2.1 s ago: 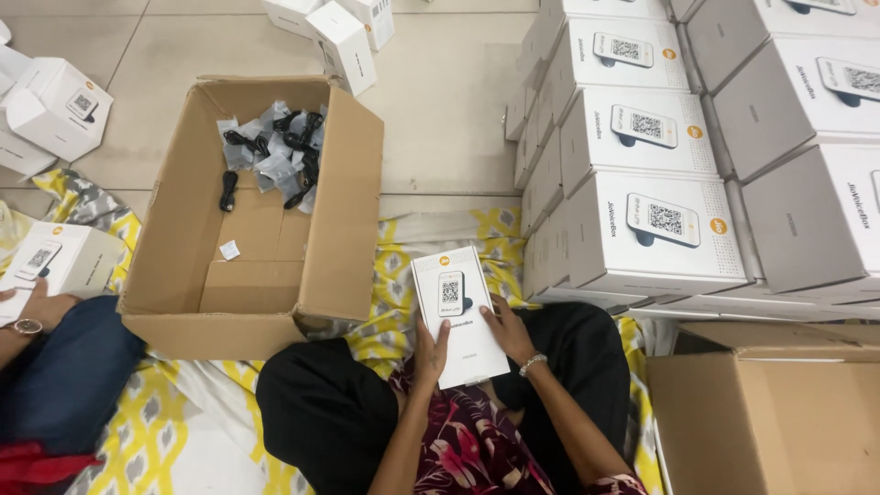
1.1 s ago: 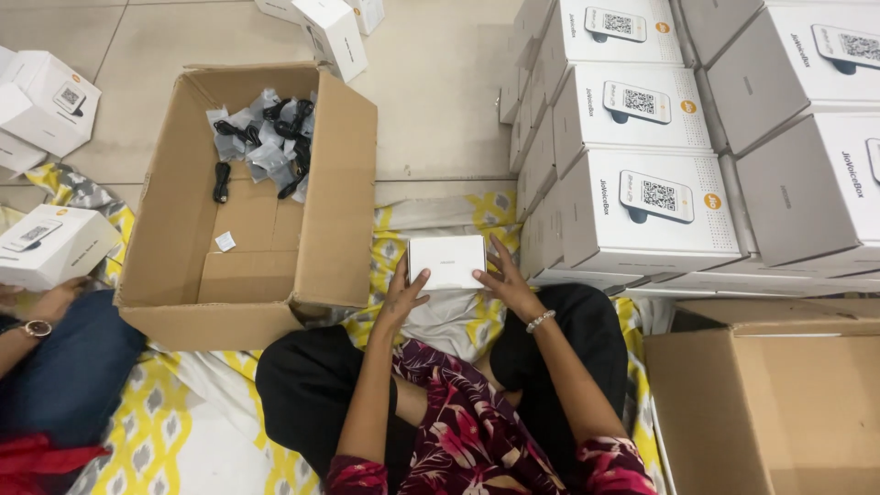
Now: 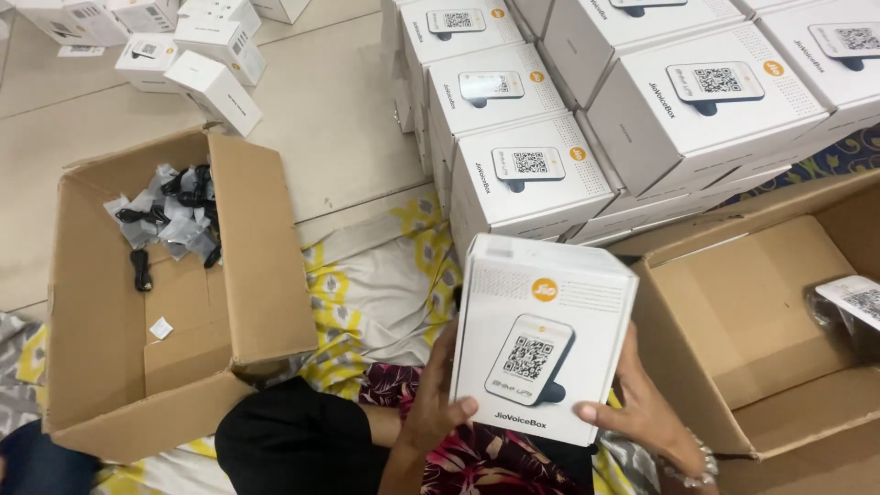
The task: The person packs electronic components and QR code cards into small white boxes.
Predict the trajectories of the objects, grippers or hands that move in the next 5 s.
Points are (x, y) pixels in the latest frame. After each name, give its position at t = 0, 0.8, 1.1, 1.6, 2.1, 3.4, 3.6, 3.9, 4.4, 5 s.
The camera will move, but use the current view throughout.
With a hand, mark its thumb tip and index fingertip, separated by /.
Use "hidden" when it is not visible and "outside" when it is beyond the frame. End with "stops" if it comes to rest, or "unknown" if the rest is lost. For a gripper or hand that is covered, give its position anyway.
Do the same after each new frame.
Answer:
white JioVoiceBox box: (539, 337) outside outside outside stops
white JioVoiceBox box: outside outside outside outside outside (360, 274) (388, 283) (391, 286) (391, 278) (404, 295)
right hand: (578, 404)/(602, 302) outside/(504, 9) outside (410, 61)/(429, 46) (275, 465)/(270, 464) (390, 243)/(394, 220) (419, 316)/(395, 283) (448, 345)/(400, 312) (424, 299)/(415, 291) (394, 235)/(348, 216)

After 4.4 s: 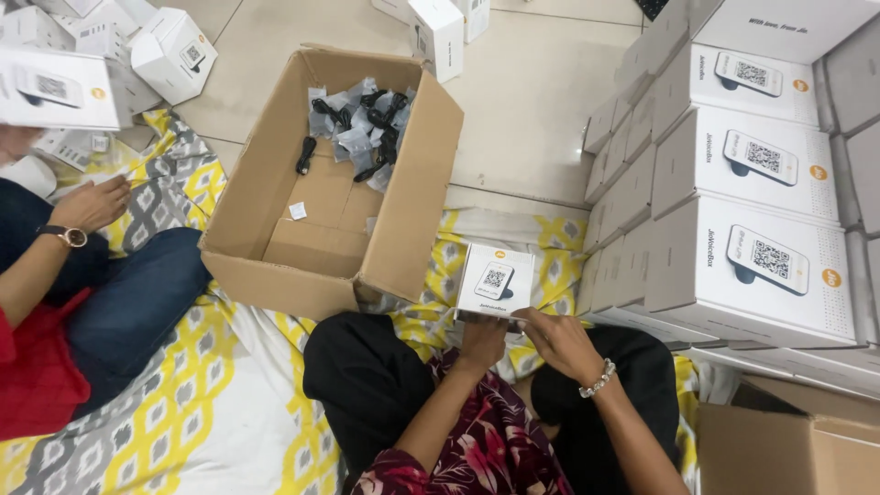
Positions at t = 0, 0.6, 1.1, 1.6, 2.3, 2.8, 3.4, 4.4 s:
white JioVoiceBox box: (495, 286) (494, 306) (490, 311) (482, 312) stops
plastic-wrapped QR speaker device: hidden hidden hidden outside outside outside outside (606, 447)
brown cardboard carton: (791, 443) (791, 443) (791, 443) (791, 443) outside outside outside outside
left hand: (501, 340)/(504, 319) (506, 376)/(500, 332) (518, 396)/(491, 372) (614, 404)/(612, 379) outside outside outside (562, 402)/(556, 393)
right hand: (524, 328)/(519, 315) (522, 248)/(491, 211) (513, 334)/(502, 302) (690, 434)/(713, 413) outside outside outside (624, 471)/(643, 436)

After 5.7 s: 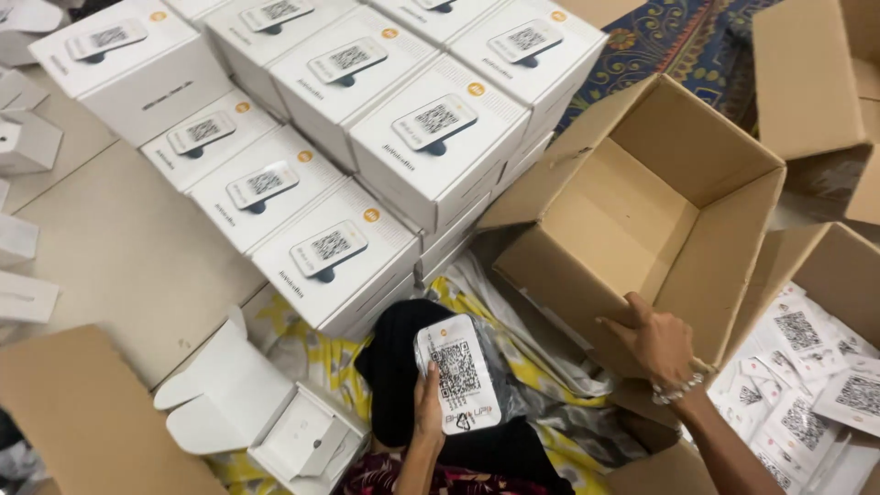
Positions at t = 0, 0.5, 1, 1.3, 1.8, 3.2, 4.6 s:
plastic-wrapped QR speaker device: (461, 374) (474, 369) (475, 354) (470, 358) (413, 403) (340, 411) (298, 418)
brown cardboard carton: (646, 227) (769, 167) (825, 60) (852, 7) hidden hidden hidden
left hand: (429, 366)/(443, 355) (456, 347)/(469, 344) (454, 335)/(467, 331) (446, 344)/(455, 337) (375, 410)/(387, 398) (295, 450)/(300, 440) (391, 388)/(375, 391)
right hand: (601, 324)/(627, 308) (784, 363)/(804, 340) unknown

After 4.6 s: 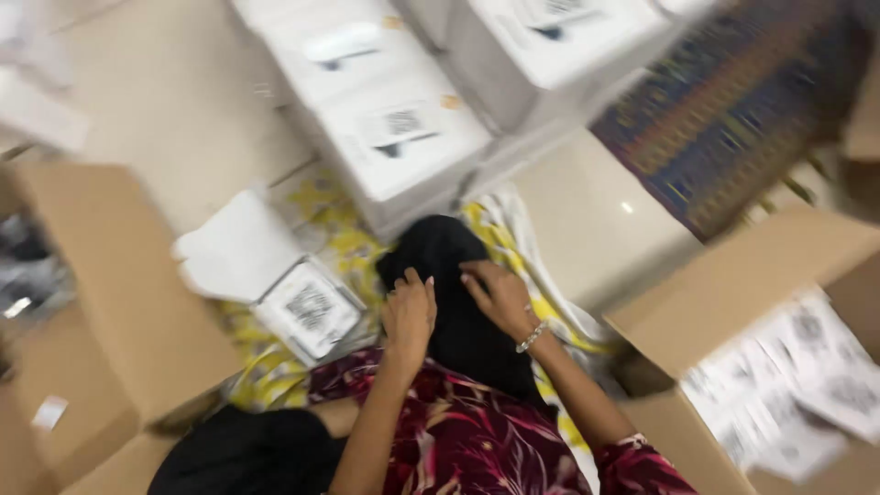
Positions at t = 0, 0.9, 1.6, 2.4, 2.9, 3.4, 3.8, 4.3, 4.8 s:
white JioVoiceBox box: (296, 302) (296, 302) (296, 302) (296, 302) (296, 302) (323, 317) (326, 319) (325, 310) (328, 320)
white QR code card: hidden (722, 389) (651, 251) (351, 336) (325, 328) (329, 330) (325, 333) (322, 325) (322, 324)
left hand: (431, 284)/(414, 285) (713, 399)/(717, 394) (579, 292)/(570, 256) (341, 350)/(311, 342) (329, 351)/(303, 339) (290, 332)/(267, 328) (250, 307)/(267, 309) (253, 279)/(267, 289) (281, 331)/(272, 321)
right hand: (470, 282)/(468, 271) (715, 386)/(741, 365) (691, 256)/(699, 251) (372, 338)/(372, 307) (348, 334)/(338, 312) (317, 348)/(304, 314) (311, 352)/(299, 312) (309, 348)/(300, 309) (334, 315)/(339, 302)

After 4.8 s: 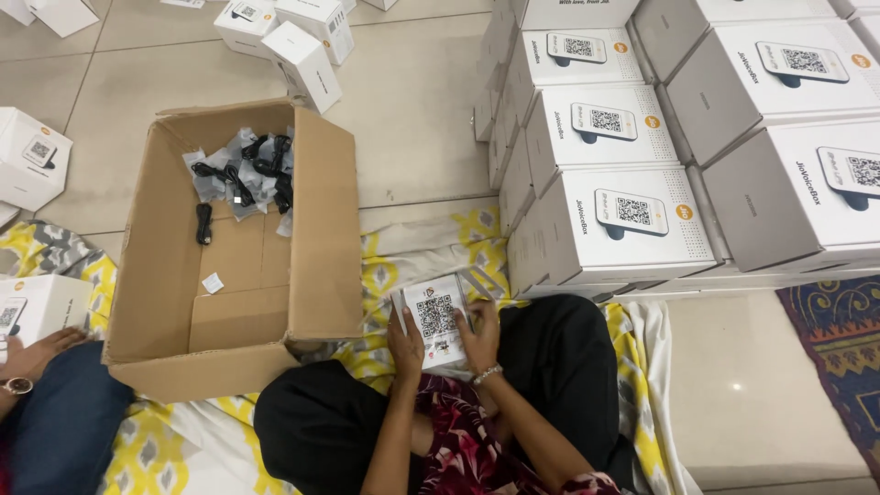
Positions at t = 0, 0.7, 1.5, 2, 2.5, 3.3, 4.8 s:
white JioVoiceBox box: (437, 319) (434, 321) (428, 320) (428, 319) (434, 323) (430, 313) (421, 292)
left hand: (404, 309)/(398, 296) (402, 312)/(402, 310) (405, 320)/(399, 314) (408, 320)/(398, 313) (432, 357)/(423, 336) (440, 356)/(433, 339) (426, 330)/(403, 319)
right hand: (448, 318)/(456, 309) (460, 299)/(462, 280) (458, 317)/(460, 295) (458, 319)/(459, 293) (460, 329)/(466, 290) (460, 324)/(458, 298) (442, 286)/(461, 273)

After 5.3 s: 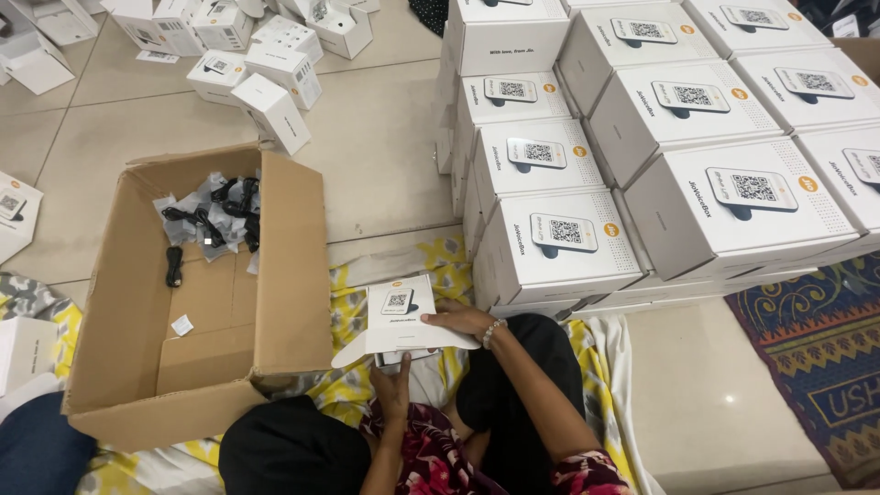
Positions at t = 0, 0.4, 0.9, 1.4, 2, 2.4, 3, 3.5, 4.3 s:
white JioVoiceBox box: (403, 322) (406, 317) (402, 319) (402, 316) (400, 323) (407, 320) (413, 331) (408, 351) (405, 292)
left hand: (407, 353)/(389, 351) (412, 352)/(384, 331) (387, 346)/(383, 334) (380, 342)/(378, 342) (379, 337)/(373, 335) (383, 349)/(381, 345) (383, 325)/(359, 313) (390, 361)/(381, 349) (369, 248)/(378, 266)
right hand: (421, 317)/(433, 312) (425, 304)/(428, 307) (436, 351)/(433, 307) (444, 334)/(441, 299) (439, 325)/(444, 305) (446, 337)/(445, 312) (434, 303)/(443, 299) (431, 349)/(439, 332) (440, 253)/(431, 262)

